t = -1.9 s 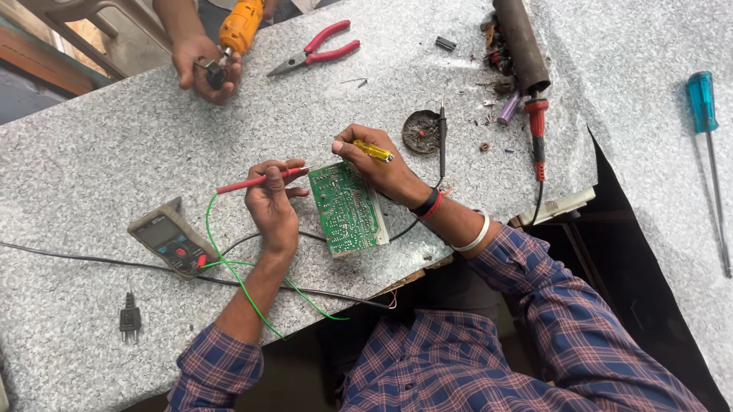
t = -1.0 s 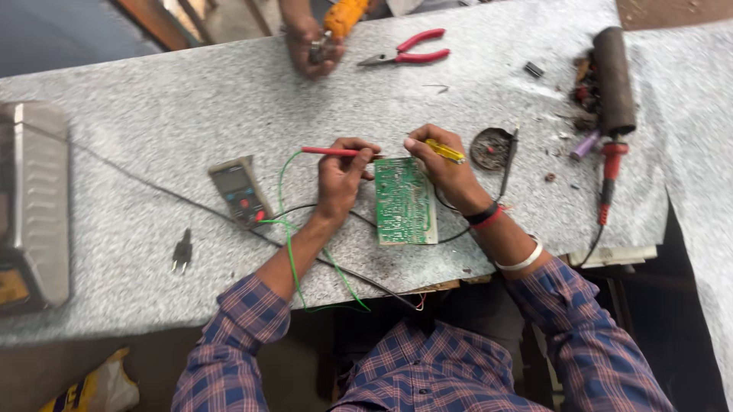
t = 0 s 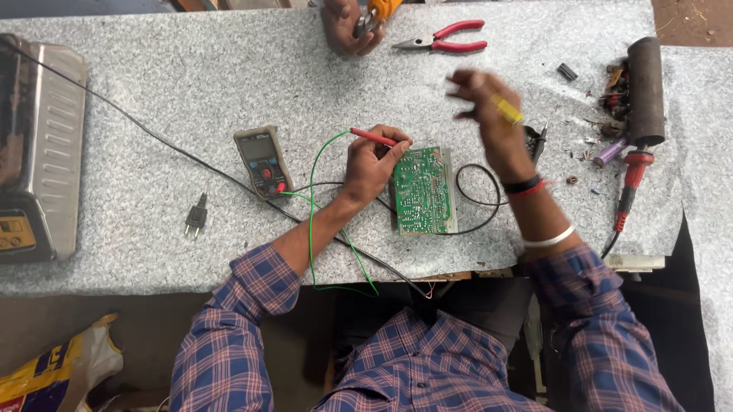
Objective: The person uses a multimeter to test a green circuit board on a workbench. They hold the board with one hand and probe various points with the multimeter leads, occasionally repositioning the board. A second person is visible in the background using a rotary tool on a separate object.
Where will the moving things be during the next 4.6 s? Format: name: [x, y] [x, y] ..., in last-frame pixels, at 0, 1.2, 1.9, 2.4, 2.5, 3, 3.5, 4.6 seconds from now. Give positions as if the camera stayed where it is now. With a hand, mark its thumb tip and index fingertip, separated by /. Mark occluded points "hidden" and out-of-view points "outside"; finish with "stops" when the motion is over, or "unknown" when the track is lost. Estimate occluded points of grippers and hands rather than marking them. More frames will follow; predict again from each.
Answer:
green circuit board: [424, 191] [421, 187] [424, 173] [411, 167] [414, 170] [414, 174] [397, 148] [401, 152]
red multimeter probe: [378, 138] [376, 133] [376, 146] [366, 138] [367, 140] [368, 141] [343, 130] [350, 131]
yellow-handled screwdriver: [505, 108] [456, 144] [463, 134] [461, 132] [461, 134] [468, 125] [493, 120] [473, 125]
left hand: [407, 145]/[406, 143] [398, 127]/[407, 123] [410, 140]/[412, 134] [402, 129]/[404, 131] [411, 140]/[401, 145] [413, 141]/[401, 147] [383, 115]/[379, 119] [392, 117]/[388, 124]
right hand: [476, 74]/[455, 73] [421, 152]/[419, 146] [425, 134]/[419, 128] [424, 136]/[416, 122] [424, 137]/[417, 126] [438, 114]/[435, 99] [451, 103]/[436, 110] [435, 128]/[429, 124]

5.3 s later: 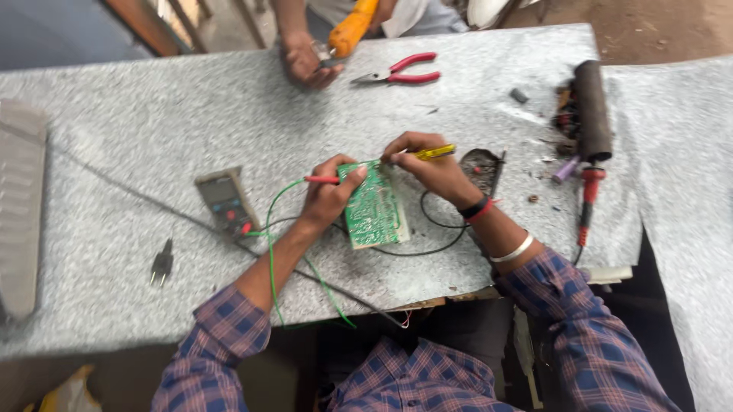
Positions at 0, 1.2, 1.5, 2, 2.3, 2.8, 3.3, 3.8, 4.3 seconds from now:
yellow-handled screwdriver: [431, 153] [429, 151] [437, 142] [444, 143] [424, 151] [419, 156] stops
right hand: [395, 159]/[389, 159] [393, 167]/[389, 168] [403, 154]/[399, 165] [450, 116]/[401, 110] [421, 129]/[380, 143] [413, 135]/[376, 124] [414, 133]/[372, 152] [415, 133]/[376, 155] [414, 133]/[379, 160]

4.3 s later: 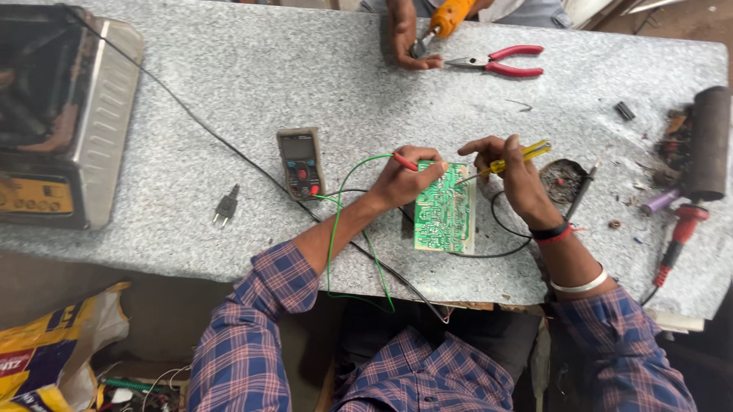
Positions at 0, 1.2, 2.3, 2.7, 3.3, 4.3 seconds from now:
yellow-handled screwdriver: [512, 159] [527, 164] stops
left hand: [445, 167]/[437, 175] [447, 168]/[432, 177] [442, 150]/[427, 168] stops
right hand: [517, 136]/[463, 155] [485, 165]/[471, 165] stops

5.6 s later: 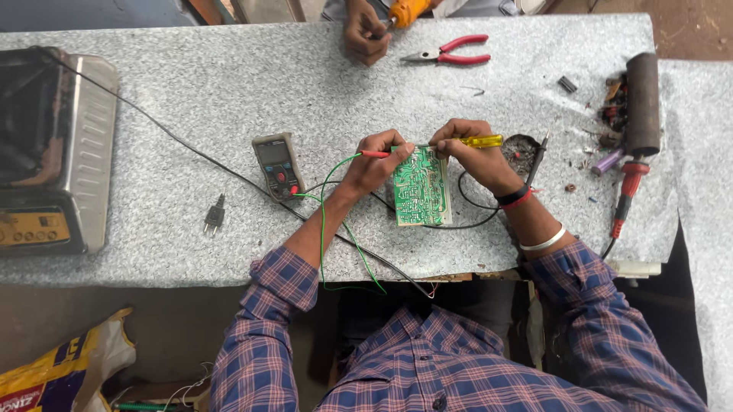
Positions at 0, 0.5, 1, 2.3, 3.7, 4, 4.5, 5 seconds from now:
yellow-handled screwdriver: [476, 142] [484, 144] [483, 138] [480, 142] [485, 139] [483, 139] [471, 140] [459, 143]
left hand: [412, 147]/[400, 155] [420, 160]/[411, 159] [417, 150]/[407, 154] [418, 150]/[408, 153] [418, 139]/[412, 148] [415, 134]/[407, 146] stops
right hand: [439, 143]/[432, 144] [444, 144]/[436, 147] [444, 138]/[433, 140] [443, 140]/[437, 140] [445, 136]/[438, 137] [442, 135]/[434, 137] [438, 126]/[431, 118] [428, 143]/[421, 136]

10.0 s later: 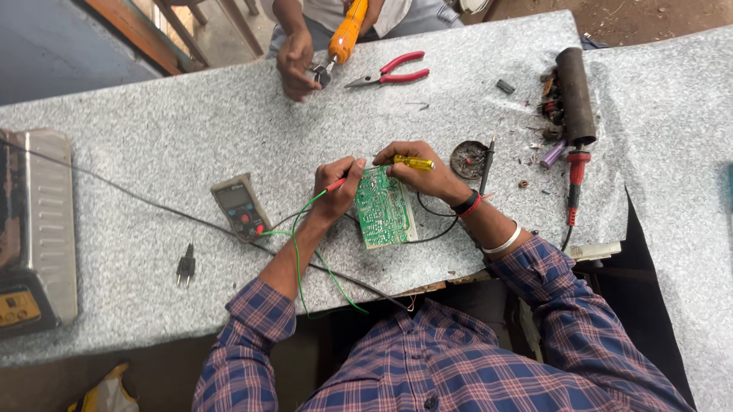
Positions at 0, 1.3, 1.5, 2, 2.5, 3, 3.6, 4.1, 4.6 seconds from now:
left hand: [363, 159]/[349, 180] [363, 165]/[350, 183] [364, 166]/[351, 183] [366, 164]/[354, 181] [331, 180]/[353, 145] [340, 168]/[347, 150] [375, 177]/[373, 163] [376, 177]/[373, 174] [371, 172]/[375, 171]
right hand: [390, 171]/[378, 164] [389, 171]/[377, 166] [390, 171]/[378, 166] [393, 169]/[381, 163] [397, 167]/[383, 161] [399, 167]/[383, 163] [403, 163]/[388, 158] [397, 162]/[385, 159] [392, 157]/[384, 153]

